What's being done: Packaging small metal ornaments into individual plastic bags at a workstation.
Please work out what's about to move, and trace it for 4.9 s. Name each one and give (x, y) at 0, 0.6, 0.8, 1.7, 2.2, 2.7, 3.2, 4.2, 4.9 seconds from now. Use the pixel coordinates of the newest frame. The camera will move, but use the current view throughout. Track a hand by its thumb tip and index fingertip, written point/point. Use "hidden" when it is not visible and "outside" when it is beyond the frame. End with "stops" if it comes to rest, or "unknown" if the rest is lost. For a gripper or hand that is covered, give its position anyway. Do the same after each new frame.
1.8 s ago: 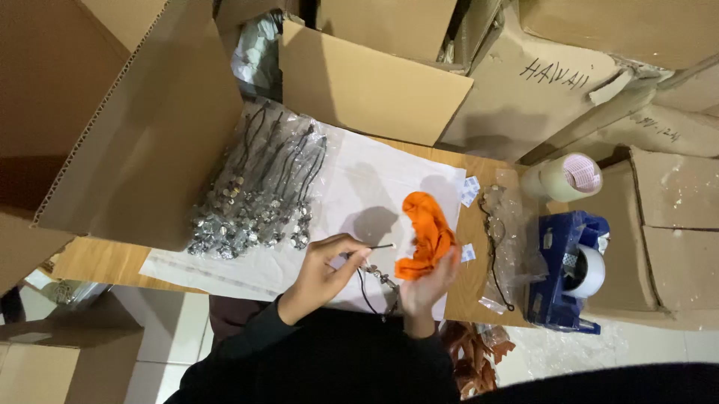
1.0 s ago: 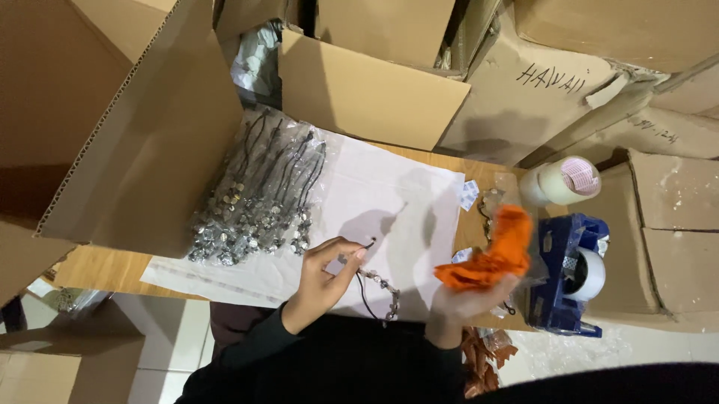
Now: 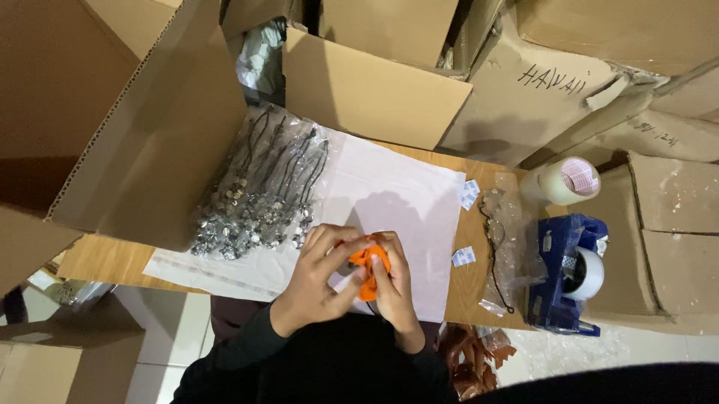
orange cloth: (371, 267) (368, 272) (368, 272) (362, 283) (351, 295) (362, 281) (377, 270) (383, 263) (376, 278)
black cord necklace with metal ornaments: (366, 267) (362, 269) (361, 271) (356, 260) (342, 278) (359, 275) (370, 260) stops
left hand: (362, 266)/(371, 243) (371, 253)/(370, 249) (370, 248)/(373, 249) (290, 206)/(301, 208) (292, 202)/(302, 206) (281, 204)/(291, 207) (315, 221)/(323, 225) (363, 256)/(364, 259) (373, 261)/(369, 265)
right hand: (376, 254)/(363, 246) (381, 254)/(364, 252) (379, 255)/(362, 255) (372, 262)/(359, 259) (352, 299)/(345, 268) (377, 276)/(378, 256) (390, 253)/(384, 255) (368, 262)/(376, 242) (387, 260)/(373, 270)

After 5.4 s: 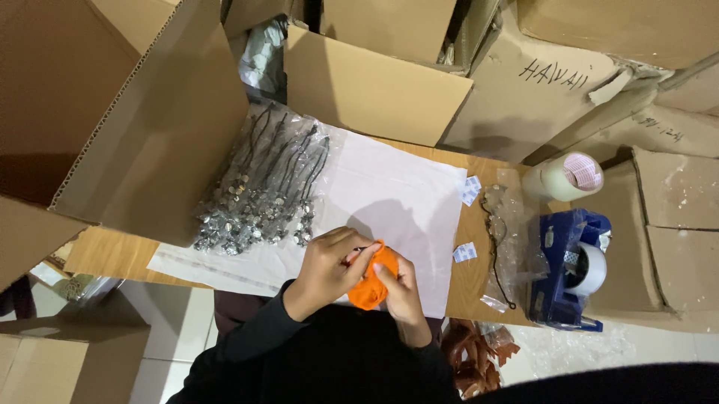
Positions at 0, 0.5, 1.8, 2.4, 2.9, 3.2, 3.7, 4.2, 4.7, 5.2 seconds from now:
left hand: (375, 246)/(371, 253) (375, 244)/(373, 250) (375, 237)/(369, 240) (371, 237)/(370, 244) (370, 237)/(368, 243) (358, 231)/(357, 236) (376, 247)/(377, 236) (363, 233)/(354, 232) (364, 238)/(353, 227) (371, 241)/(362, 233)
right hand: (369, 255)/(367, 257) (383, 253)/(376, 261) (388, 263)/(355, 250) (386, 255)/(379, 265) (394, 252)/(390, 261) (362, 269)/(378, 259) (379, 256)/(377, 248) (368, 264)/(371, 268) (409, 253)/(383, 260) (387, 255)/(382, 266)

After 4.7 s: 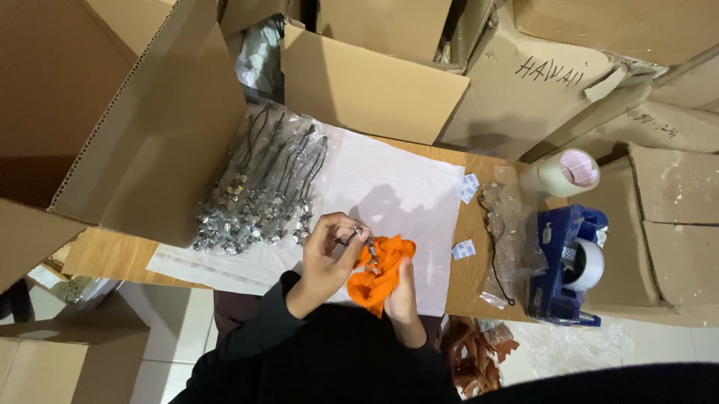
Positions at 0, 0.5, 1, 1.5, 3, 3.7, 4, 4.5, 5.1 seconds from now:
orange cloth: (379, 272) (376, 269) (372, 276) (367, 281) (387, 271) (389, 270) (395, 265) stops
black cord necklace with metal ornaments: (370, 251) (371, 244) (362, 239) (354, 234) (361, 248) (362, 255) (361, 252) stops
left hand: (363, 235)/(352, 224) (370, 238)/(360, 230) (358, 233)/(338, 235) (350, 225)/(329, 232) (370, 244)/(361, 231) (374, 262)/(373, 245) (369, 262)/(366, 244) (368, 256)/(372, 245) (366, 255)/(373, 245)
right hand: (408, 250)/(382, 257) (386, 252)/(380, 263) (365, 264)/(368, 269) (352, 268)/(353, 267) (386, 248)/(390, 254) (382, 255)/(377, 254) (390, 257)/(388, 254) (375, 263)/(386, 264) (384, 259)/(389, 255)

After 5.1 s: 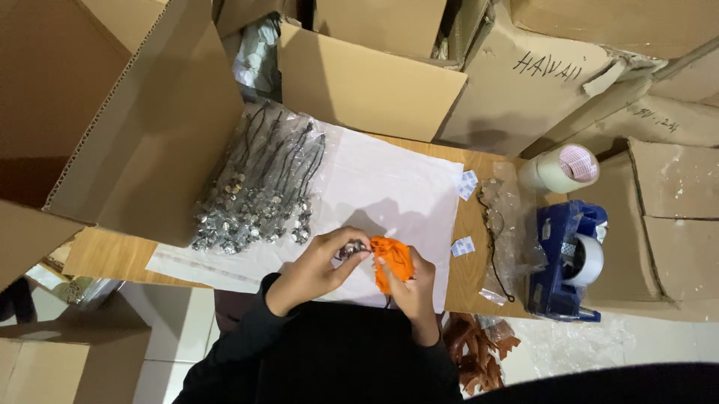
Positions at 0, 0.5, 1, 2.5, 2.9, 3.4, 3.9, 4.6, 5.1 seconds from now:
orange cloth: (391, 261) (394, 263) (385, 265) (377, 275) (381, 269) (386, 273) (388, 274) (381, 276) (379, 283)
black cord necklace with metal ornaments: (355, 249) (359, 254) (369, 256) (358, 263) (363, 245) (354, 250) (359, 255) stops
left hand: (365, 254)/(371, 244) (377, 259)/(372, 247) (374, 253)/(372, 261) (366, 251)/(374, 251) (363, 242)/(367, 244) (362, 245)/(356, 254) (375, 255)/(365, 267) (375, 248)/(374, 256) (376, 249)/(377, 255)
right hand: (383, 258)/(388, 253) (391, 258)/(390, 261) (390, 244)/(384, 250) (372, 258)/(371, 276) (374, 257)/(374, 267) (377, 262)/(377, 267) (396, 250)/(373, 262) (387, 252)/(374, 264) (385, 260)/(373, 270)

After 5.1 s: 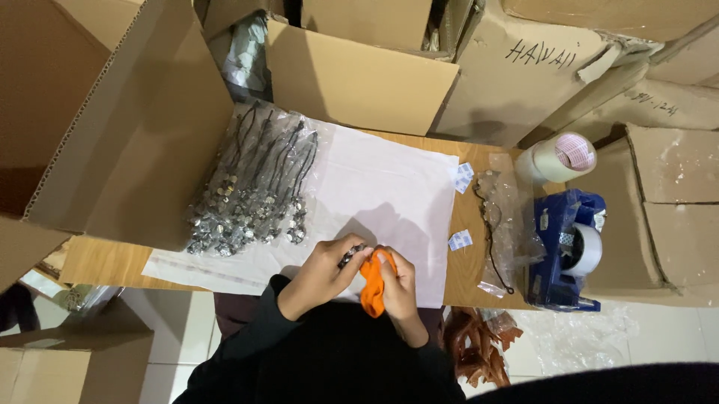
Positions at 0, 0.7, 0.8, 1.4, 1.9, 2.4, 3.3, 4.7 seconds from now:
orange cloth: (375, 281) (366, 279) (364, 281) (368, 284) (367, 289) (383, 297) (375, 293) (399, 282)
black cord necklace with metal ornaments: (354, 254) (344, 245) (345, 245) (343, 241) (336, 237) (290, 224) (279, 218) (325, 229)
left hand: (368, 247)/(370, 253) (355, 239)/(357, 243) (352, 240)/(355, 243) (346, 237)/(349, 239) (329, 229)/(333, 232) (273, 208)/(279, 212) (253, 199)/(260, 205) (294, 202)/(294, 199)
right hand: (380, 257)/(369, 267) (356, 260)/(357, 273) (367, 246)/(367, 267) (369, 252)/(366, 274) (364, 259)/(367, 276) (376, 274)/(376, 280) (370, 273)/(364, 269) (391, 262)/(393, 264)

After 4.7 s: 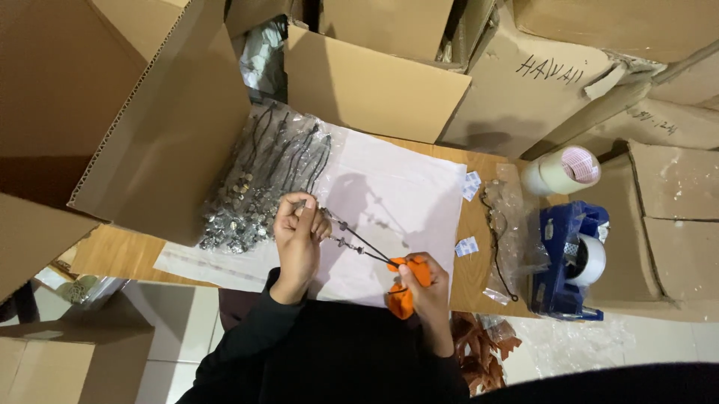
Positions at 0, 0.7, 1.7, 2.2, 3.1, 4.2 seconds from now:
orange cloth: (407, 285) (428, 267) (453, 259) (456, 251) (411, 236) (373, 256)
black cord necklace with metal ornaments: (337, 229) (363, 240) (387, 262) (375, 257) (377, 252) (376, 230)
left hand: (308, 201)/(309, 199) (365, 273)/(362, 223) (386, 274)/(393, 262) (384, 269)/(386, 261) (376, 239)/(400, 231) (356, 227)/(390, 216)
right hand: (399, 264)/(401, 267) (423, 242)/(429, 245) (469, 237)/(478, 232) (465, 232)/(472, 227) (417, 232)/(415, 220) (365, 254)/(367, 247)

